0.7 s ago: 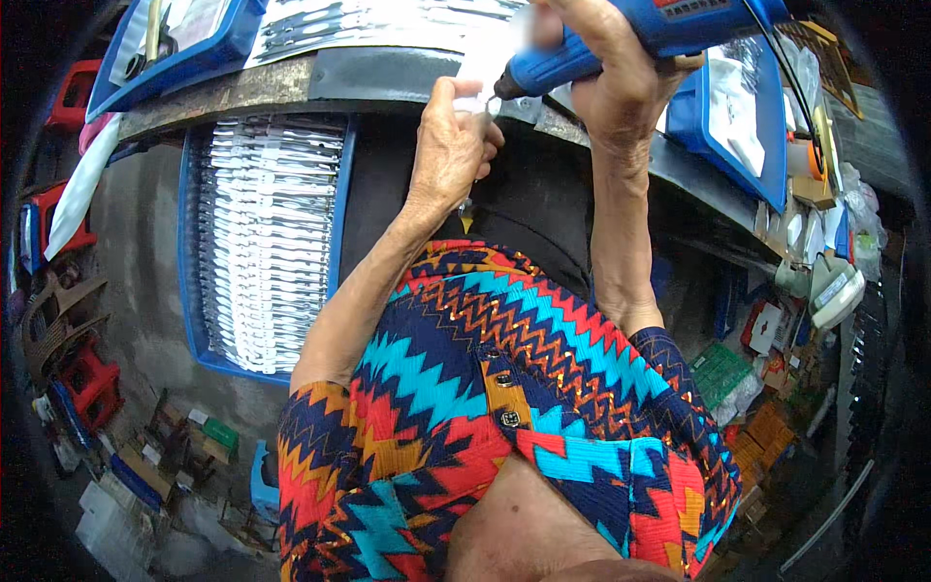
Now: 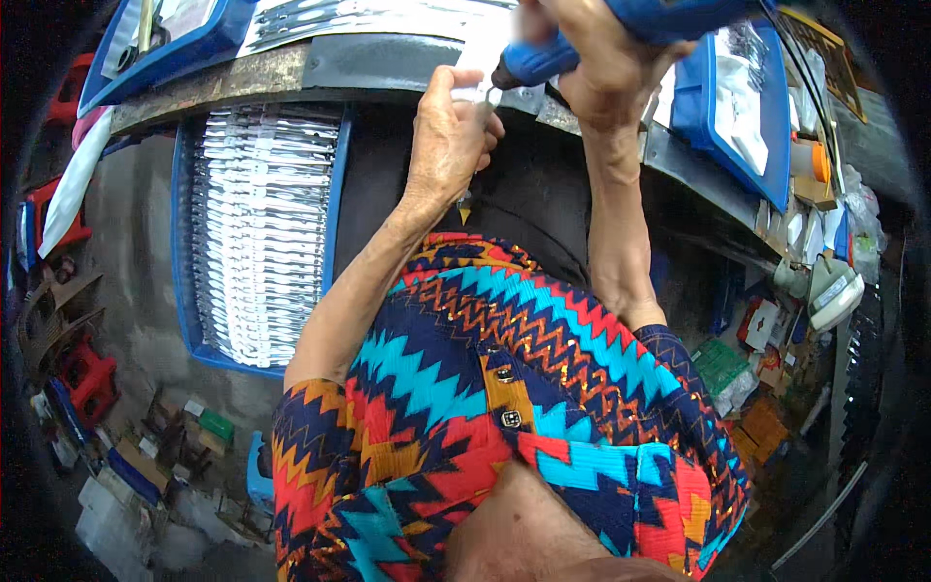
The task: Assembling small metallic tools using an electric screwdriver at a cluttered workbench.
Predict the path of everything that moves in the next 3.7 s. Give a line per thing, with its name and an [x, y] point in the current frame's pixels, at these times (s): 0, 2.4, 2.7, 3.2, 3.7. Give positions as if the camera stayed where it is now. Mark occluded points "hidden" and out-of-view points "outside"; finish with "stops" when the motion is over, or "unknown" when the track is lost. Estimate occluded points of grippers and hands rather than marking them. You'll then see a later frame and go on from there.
blue electric screwdriver: [633, 17] [531, 53] [519, 40] outside outside
slim silver metal tool: [479, 124] [473, 122] [471, 120] [476, 135] [466, 139]

